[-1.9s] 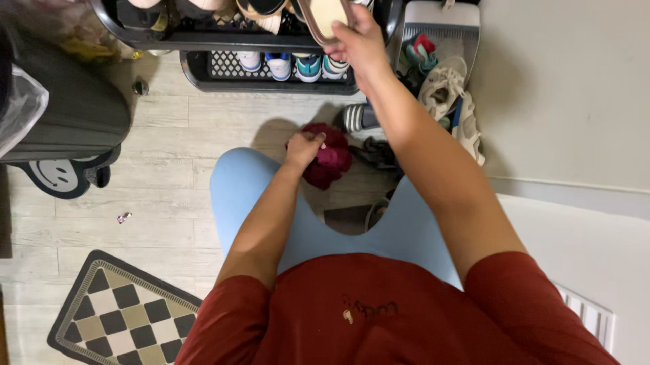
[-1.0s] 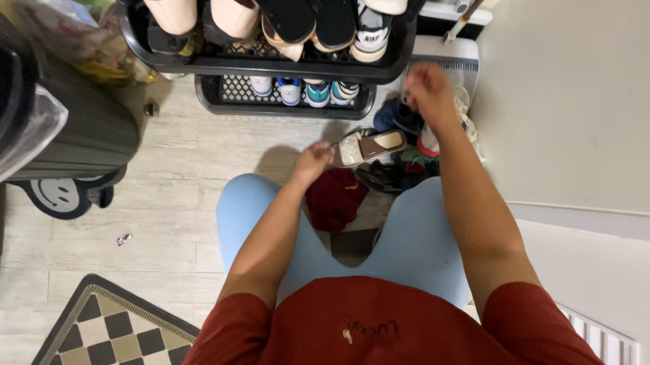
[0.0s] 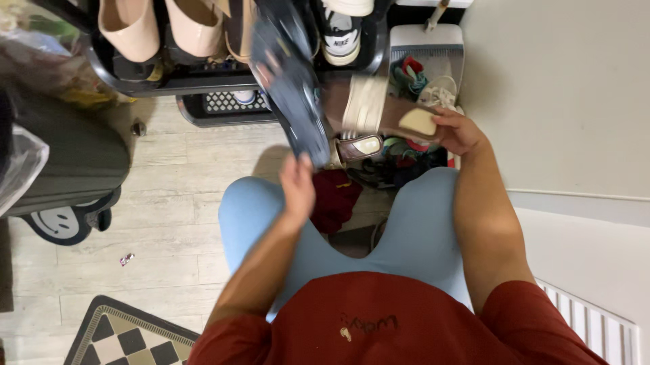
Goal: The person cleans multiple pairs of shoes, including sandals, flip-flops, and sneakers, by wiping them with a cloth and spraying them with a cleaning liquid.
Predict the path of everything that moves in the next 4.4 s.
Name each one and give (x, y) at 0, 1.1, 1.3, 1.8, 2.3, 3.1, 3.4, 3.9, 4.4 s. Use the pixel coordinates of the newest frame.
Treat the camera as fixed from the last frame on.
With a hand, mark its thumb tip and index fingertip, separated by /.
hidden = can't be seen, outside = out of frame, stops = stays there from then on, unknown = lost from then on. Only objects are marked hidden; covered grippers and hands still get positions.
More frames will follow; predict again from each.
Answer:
brown slide sandal with cream strap: (381, 107) (369, 168) (369, 168) (369, 168) (369, 168) (369, 168) (369, 168) (369, 168) hidden
black flip-flop: (290, 89) (337, 148) (337, 148) (337, 148) (337, 148) (337, 148) (337, 148) (337, 148) hidden
black flip-flop: (300, 42) (300, 42) (295, 44) (298, 62) (328, 126) (313, 116) stops
cream cross-strap slide: (350, 6) (350, 6) (349, 15) (360, 72) (394, 127) (349, 133) stops
tan and brown flip-flop: (238, 28) (238, 28) (238, 28) (238, 28) (238, 28) (238, 28) (238, 28) (290, 63) (352, 147)
tan and brown flip-flop: hidden hidden hidden hidden (290, 29) (290, 29) (290, 29) (322, 41) (396, 131)
left hand: (306, 156)/(309, 162) (322, 104)/(331, 102) (311, 60)/(321, 63) (312, 105)/(314, 102) (346, 183)/(346, 178) (329, 147)/(329, 141) (235, 76)/(215, 67) (297, 121)/(294, 97) (337, 192)/(340, 181)
right hand: (434, 116)/(420, 106) (401, 15)/(372, 33) outside/(351, 4) (404, 123)/(378, 101) (451, 146)/(430, 139) (407, 108)/(418, 92) (315, 38)/(324, 21) (335, 65)/(332, 54) (415, 134)/(414, 132)

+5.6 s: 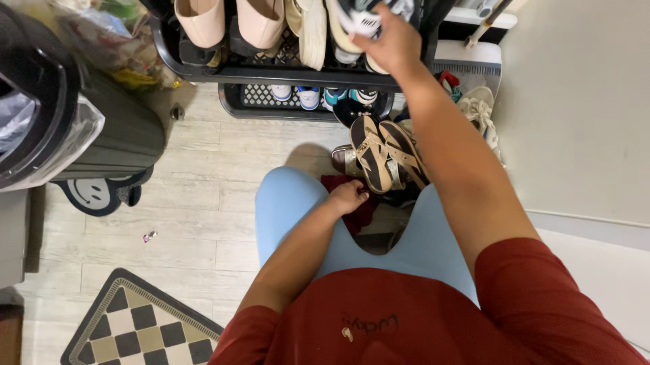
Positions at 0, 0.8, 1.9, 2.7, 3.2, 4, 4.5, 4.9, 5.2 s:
pair of white and black Nike sneakers: (366, 22) (396, 168) (296, 149) (302, 160) stops
pair of pale pink flats: (231, 22) (231, 22) (231, 22) (231, 24) (215, 104) (235, 182) (253, 163) stops
cream cross-strap slide: (310, 32) (310, 32) (310, 32) (326, 24) (334, 33) (298, 175) (299, 164) stops
pair of black strapped shoes: (221, 50) (221, 50) (221, 50) (221, 50) (221, 50) (221, 50) (227, 50) (232, 51) (230, 92)
left hand: (367, 195)/(360, 185) (340, 164)/(339, 159) (301, 151)/(294, 142) (272, 41)/(241, 11) (235, 171)/(205, 180) (237, 181)/(220, 167) (250, 70)/(210, 52) (269, 64)/(253, 47) (231, 137)/(219, 135)
right hand: (352, 39)/(372, 13) (428, 227)/(432, 197) (310, 169)/(305, 155) (325, 54)/(344, 10) (342, 83)/(355, 55) (324, 210)/(317, 187) (330, 215)/(319, 190) (333, 203)/(321, 182) (378, 87)/(382, 70)

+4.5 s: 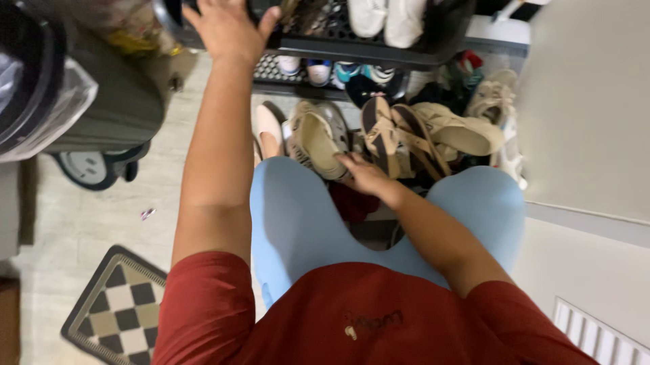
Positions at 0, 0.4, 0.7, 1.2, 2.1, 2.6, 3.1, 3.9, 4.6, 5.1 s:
pair of black strapped shoes: outside outside (254, 37) (240, 130) (245, 116) stops
pair of white canvas shoes: (387, 20) (387, 20) (387, 20) outside outside (390, 65) (395, 167) (361, 148) stops
pair of gold glitter heeled sandals: hidden hidden hidden hidden outside outside outside outside (268, 17) (236, 125)
left hand: (276, 13)/outside (296, 9)/outside (254, 85)/(243, 82) (248, 155)/(238, 154) (291, 124)/(282, 111) (290, 36)/(274, 15) (290, 2)/outside outside (274, 59)/(266, 36) (254, 147)/(233, 136)
right hand: (345, 181)/(335, 155) (349, 168)/(339, 146) (412, 43)/(418, 23) (372, 16)/outside (350, 11)/(359, 8) (430, 109)/(437, 114) (414, 162)/(414, 162) (397, 172)/(396, 152) (389, 166)/(386, 149) (381, 159)/(375, 145)

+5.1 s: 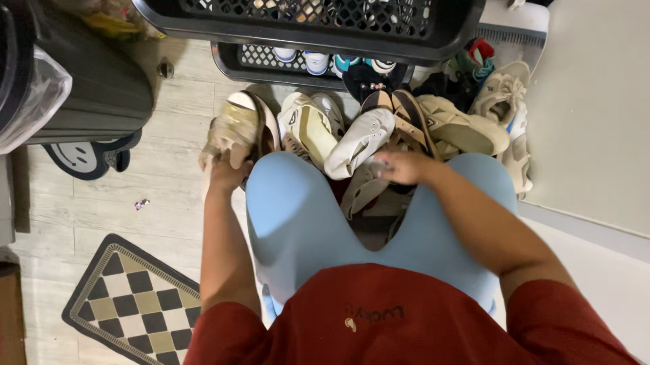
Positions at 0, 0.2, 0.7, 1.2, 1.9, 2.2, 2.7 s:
pair of gold glitter heeled sandals: (232, 132) (203, 148) stops
pair of small black and white sneakers: hidden hidden hidden (336, 53) (253, 151) (258, 150) (258, 150)
left hand: (249, 158)/(228, 145) (267, 141)/(250, 127) (290, 146)/(280, 136) (288, 142)/(276, 131) (237, 66)/(210, 44) (254, 87)/(223, 28) (244, 97)/(214, 23)
right hand: (380, 172)/(374, 156) (375, 110)/(373, 94) (366, 45)/(361, 22) (335, 72)/(344, 56) (287, 138)/(278, 121) (312, 102)/(300, 67) (302, 80)/(291, 46)

